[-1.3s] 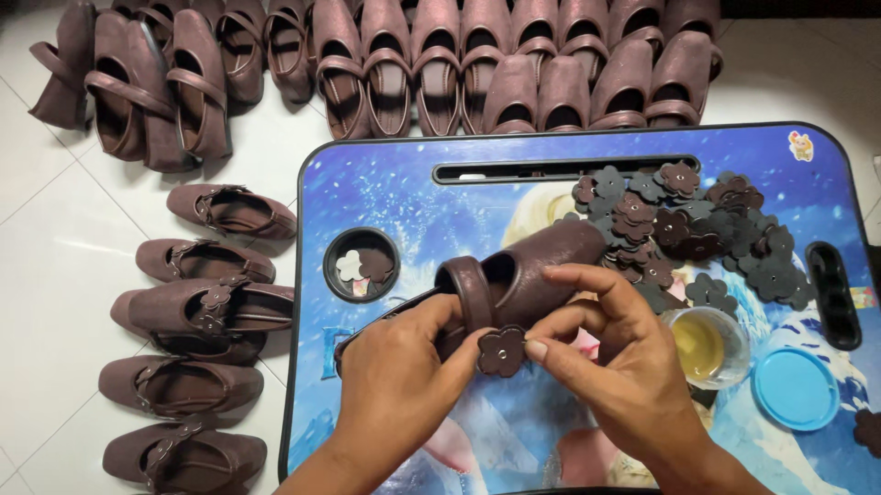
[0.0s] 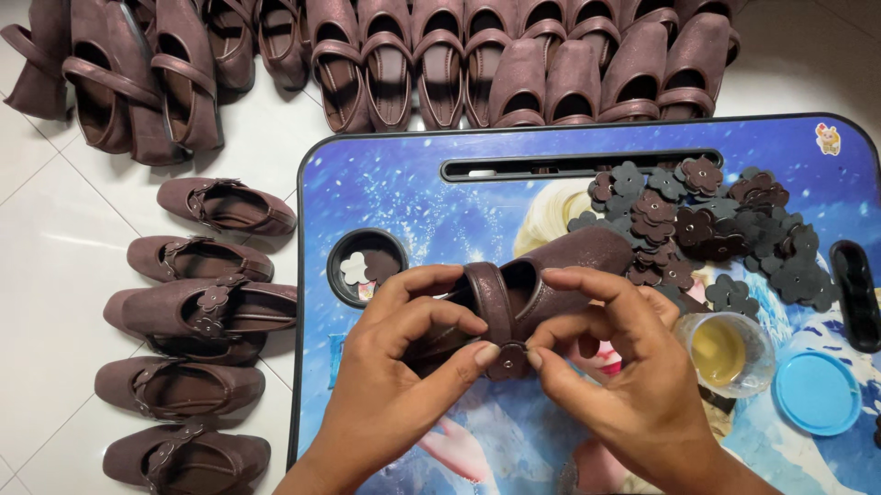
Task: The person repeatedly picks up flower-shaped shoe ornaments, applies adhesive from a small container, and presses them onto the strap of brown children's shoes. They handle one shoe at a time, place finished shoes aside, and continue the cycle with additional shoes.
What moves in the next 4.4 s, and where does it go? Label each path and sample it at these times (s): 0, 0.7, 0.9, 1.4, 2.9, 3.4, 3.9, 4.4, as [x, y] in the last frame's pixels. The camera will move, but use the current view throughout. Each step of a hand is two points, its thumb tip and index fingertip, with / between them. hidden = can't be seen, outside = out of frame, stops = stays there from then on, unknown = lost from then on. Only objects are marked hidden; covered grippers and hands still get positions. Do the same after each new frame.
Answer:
brown strap shoe: [507, 298] [493, 298] [492, 297] [496, 297] [499, 304] [493, 303] [496, 305] [481, 312]
brown flower ornament: [508, 362] [483, 335] [485, 334] [503, 352] [505, 345] [493, 317] [502, 334] [504, 333]
left hand: [490, 358]/[478, 329] [459, 320]/[456, 314] [461, 319]/[459, 313] [481, 346]/[469, 313] [470, 356]/[467, 353] [454, 332]/[456, 326] [467, 348]/[467, 338] [439, 305]/[431, 275]
right hand: [536, 364]/[548, 276] [522, 366]/[572, 251] [520, 356]/[558, 250] [536, 361]/[563, 252] [549, 324]/[588, 224] [526, 361]/[574, 239] [536, 341]/[588, 233] [531, 336]/[571, 234]

